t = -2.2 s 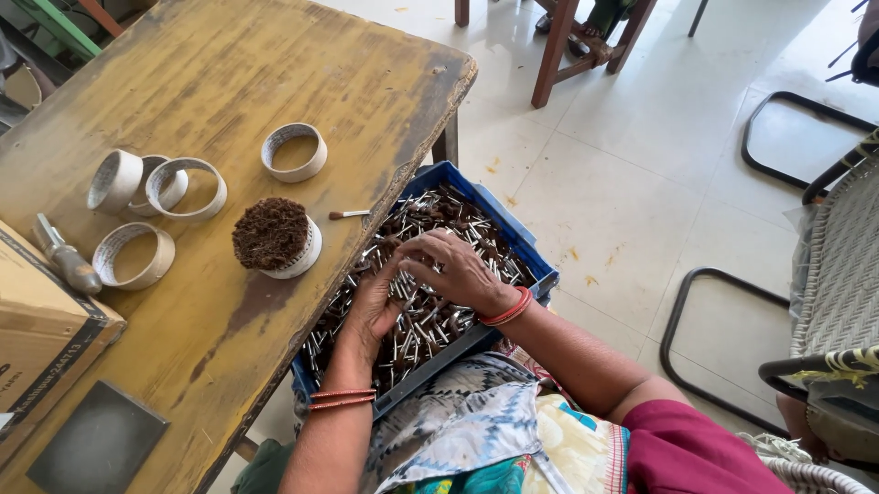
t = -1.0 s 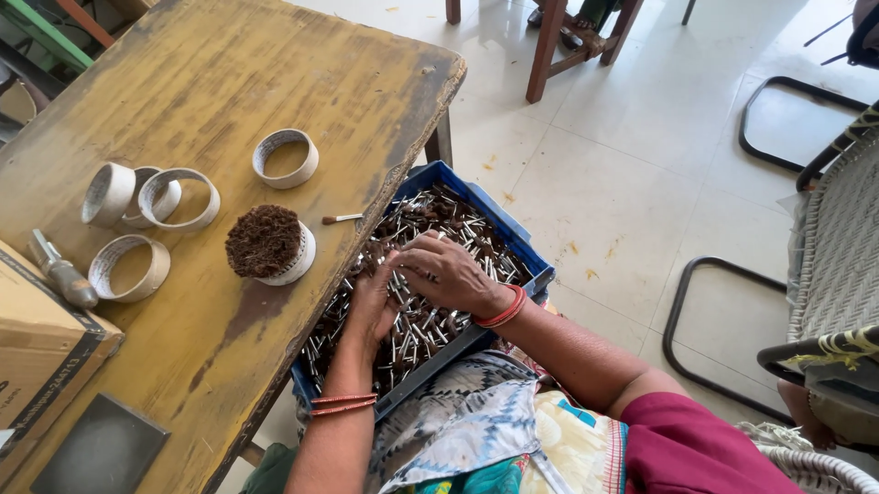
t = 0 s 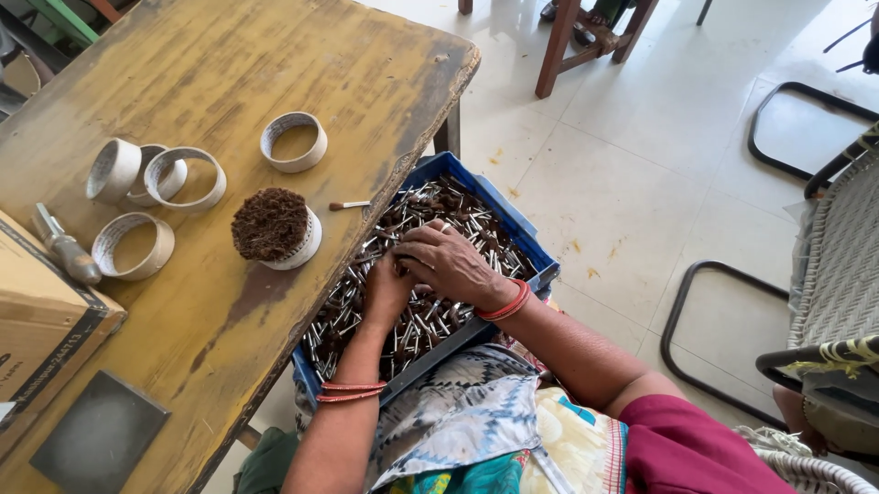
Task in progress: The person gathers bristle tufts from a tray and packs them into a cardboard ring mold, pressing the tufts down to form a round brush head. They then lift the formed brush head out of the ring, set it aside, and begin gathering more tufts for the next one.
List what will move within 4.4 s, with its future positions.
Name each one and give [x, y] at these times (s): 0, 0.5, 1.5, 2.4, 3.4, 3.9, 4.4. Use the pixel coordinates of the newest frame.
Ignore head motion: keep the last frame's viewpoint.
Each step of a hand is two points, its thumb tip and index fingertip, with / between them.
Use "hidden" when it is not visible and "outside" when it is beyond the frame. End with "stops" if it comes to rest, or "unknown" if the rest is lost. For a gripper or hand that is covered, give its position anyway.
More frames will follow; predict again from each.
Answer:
bunch of bristle tufts with metal ferrules: [398, 263] [391, 254] [381, 251] [380, 259] [383, 268] [388, 273] [378, 250]
left hand: [415, 267]/[410, 253] [411, 259]/[413, 253] [400, 250]/[402, 245] [403, 257]/[408, 251] [407, 261]/[408, 252] [422, 274]/[423, 256] [397, 253]/[391, 241]
right hand: [405, 267]/[394, 250] [408, 260]/[401, 246] [402, 276]/[400, 244] [402, 283]/[390, 264] [401, 297]/[382, 258] [403, 305]/[373, 250] [402, 276]/[398, 229]

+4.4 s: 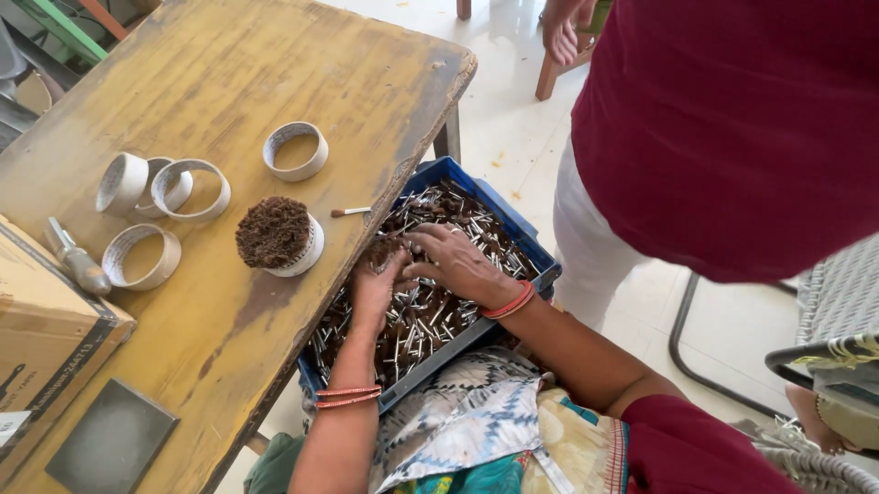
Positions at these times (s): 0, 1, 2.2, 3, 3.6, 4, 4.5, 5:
bunch of bristle tufts with metal ferrules: [383, 254] [418, 268] [388, 252] [393, 248] [421, 260] [400, 268] [369, 202] [357, 196]
single bristle tuft with metal ferrule: [350, 211] [350, 211] [350, 211] [350, 211] [350, 211] [350, 211] [352, 194] [355, 176]
left hand: [402, 256]/[396, 244] [435, 276]/[394, 215] [406, 251]/[409, 241] [413, 252]/[409, 240] [436, 281]/[419, 232] [407, 267]/[401, 252] [363, 208]/[354, 211] [362, 189]/[335, 186]
right hand: [407, 279]/[403, 233] [415, 263]/[414, 257] [408, 280]/[401, 257] [419, 274]/[417, 234] [420, 277]/[412, 253] [422, 258]/[419, 246] [421, 263]/[418, 253] [419, 263]/[417, 254]

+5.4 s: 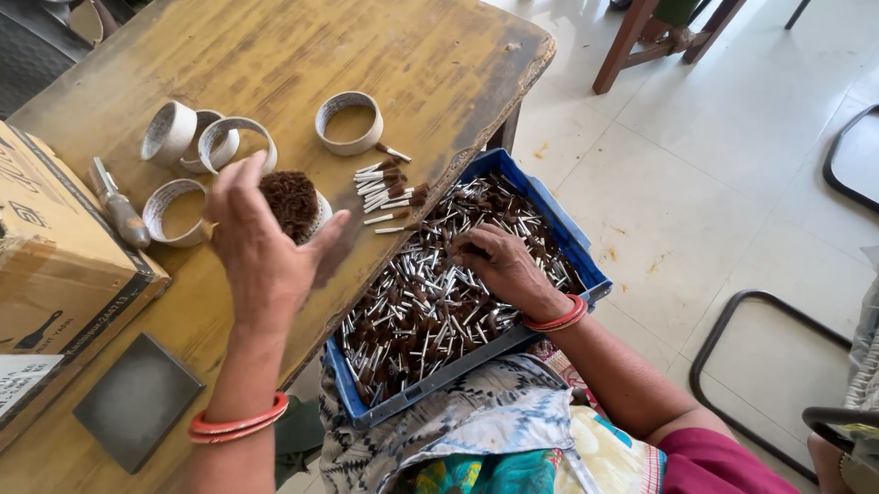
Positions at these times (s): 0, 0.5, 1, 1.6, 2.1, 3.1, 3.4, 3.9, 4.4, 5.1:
cardboard ring packed with brown bristle tufts: [293, 207] [282, 205] [285, 209] [284, 219] [285, 232] [303, 228] [301, 218] [271, 226] [294, 215] [271, 223]
small bunch of bristle tufts: [471, 250] [377, 266] [318, 240] [312, 244] hidden hidden hidden hidden hidden hidden
left hand: [364, 224]/[279, 158] [332, 238]/[246, 158] [339, 255]/[263, 159] [341, 256]/[250, 162] [337, 251]/[222, 162] [337, 248]/[242, 166] [340, 256]/[240, 168] [265, 196]/[271, 190] [329, 219]/[304, 185] [315, 165]/[321, 135]
right hand: [455, 262]/[454, 252] [379, 274]/[369, 267] [328, 249]/[304, 238] [328, 241]/[305, 238] [300, 304]/[247, 190] [304, 277]/[272, 174] [355, 224]/[333, 145] [402, 196]/[391, 157] [407, 233]/[389, 186] [422, 162]/[401, 129]

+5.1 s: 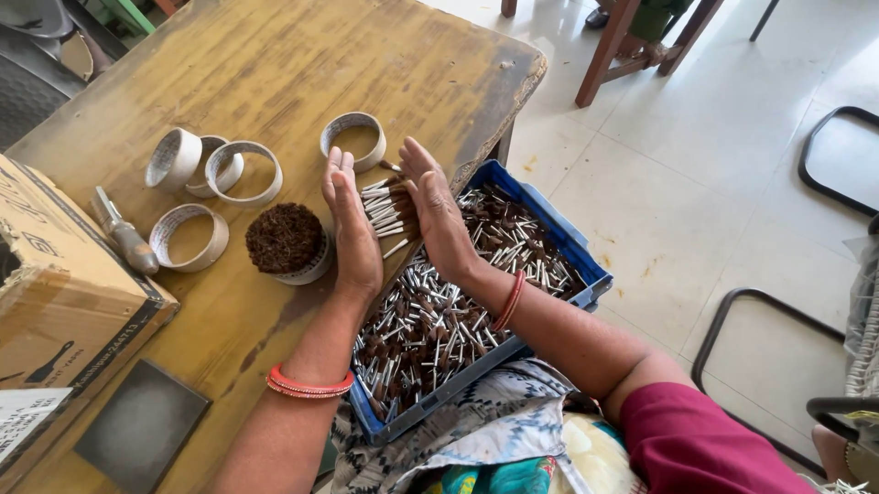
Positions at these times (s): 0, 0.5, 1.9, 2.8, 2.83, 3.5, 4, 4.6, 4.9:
cardboard ring packed with brown bristle tufts: [288, 243] [288, 243] [288, 243] [304, 232] [304, 232] [306, 242] [296, 230] stops
bunch of bristle tufts with metal ferrules: [389, 210] [386, 208] [376, 208] [329, 244] [329, 245] hidden hidden hidden hidden
left hand: [330, 180]/[332, 151] [313, 181]/[332, 148] [326, 214]/[325, 201] [347, 269]/[259, 173] [346, 267]/[258, 173] [357, 271]/[263, 175] [348, 252]/[233, 177] [343, 255]/[238, 179] [341, 258]/[236, 181]
right hand: [435, 174]/[411, 142] [397, 246]/[383, 200] [366, 208]/[354, 199] [348, 262]/[320, 253] [349, 261]/[319, 254] [319, 260]/[295, 237] [314, 270]/[281, 178] [294, 275]/[263, 189] [378, 183]/[378, 175]

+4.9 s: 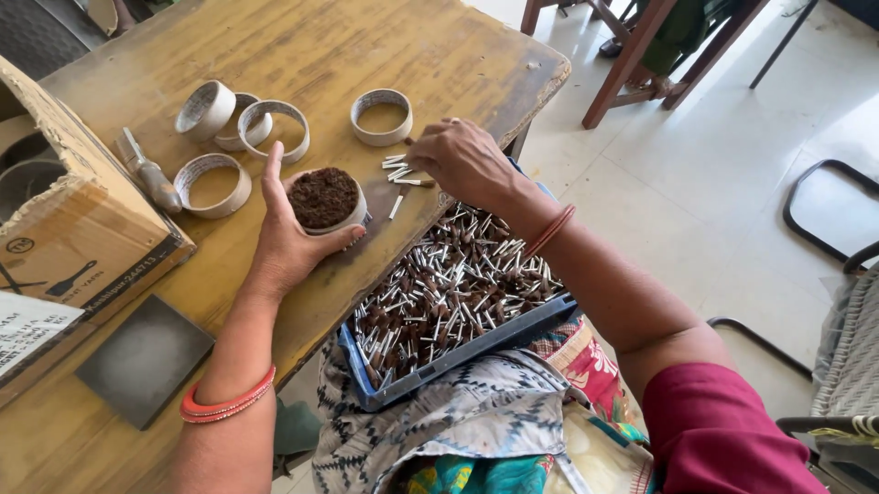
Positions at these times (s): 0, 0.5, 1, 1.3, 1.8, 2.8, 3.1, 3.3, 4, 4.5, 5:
cardboard ring packed with brown bristle tufts: [325, 202] [322, 200] [312, 200] [307, 197] [324, 199] [329, 213] [329, 213] [329, 213] [336, 217] stops
pinch of a few bristle tufts: [408, 185] [394, 204] [379, 210] [338, 214] hidden hidden hidden hidden hidden hidden hidden
left hand: [362, 232]/[270, 146] [360, 231]/[271, 143] [356, 231]/[266, 145] [355, 223]/[249, 142] [361, 237]/[311, 155] [316, 207]/[293, 152] [327, 212]/[326, 196] [321, 197]/[304, 157] [344, 246]/[310, 180] [347, 240]/[312, 178] [359, 253]/[320, 180]
right hand: [405, 164]/[405, 157] [402, 200]/[399, 188] [384, 216]/[384, 205] [352, 211]/[347, 201] [342, 221]/[340, 217] [372, 184]/[287, 106] [380, 140]/[271, 121] [383, 129]/[279, 106] [359, 245]/[321, 165] [362, 249]/[324, 172] [361, 254]/[317, 223]

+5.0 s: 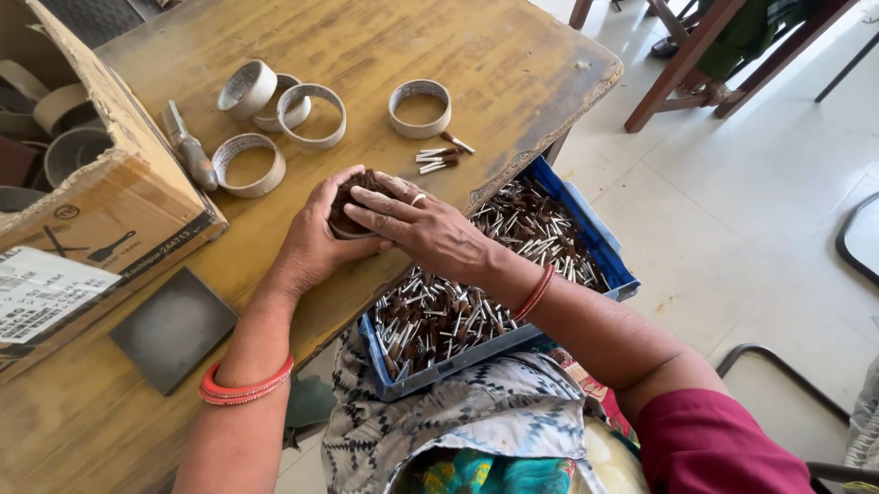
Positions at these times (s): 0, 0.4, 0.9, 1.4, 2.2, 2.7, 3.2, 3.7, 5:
cardboard ring packed with brown bristle tufts: [363, 207] [365, 210] [372, 204] [365, 210] [367, 197] [352, 196] stops
left hand: [386, 242]/[355, 167] [395, 254]/[327, 144] [401, 238]/[310, 138] [396, 245]/[308, 140] [363, 222]/[339, 164] [352, 229]/[326, 158] [343, 233]/[328, 165] [349, 240]/[319, 165] [349, 234]/[339, 170]
right hand: [388, 243]/[349, 209] [385, 217]/[352, 171] [367, 265]/[350, 164] [353, 268]/[332, 153] [380, 224]/[350, 147] [372, 232]/[343, 141] [373, 219]/[345, 149] [380, 226]/[331, 153] [377, 213]/[353, 151]

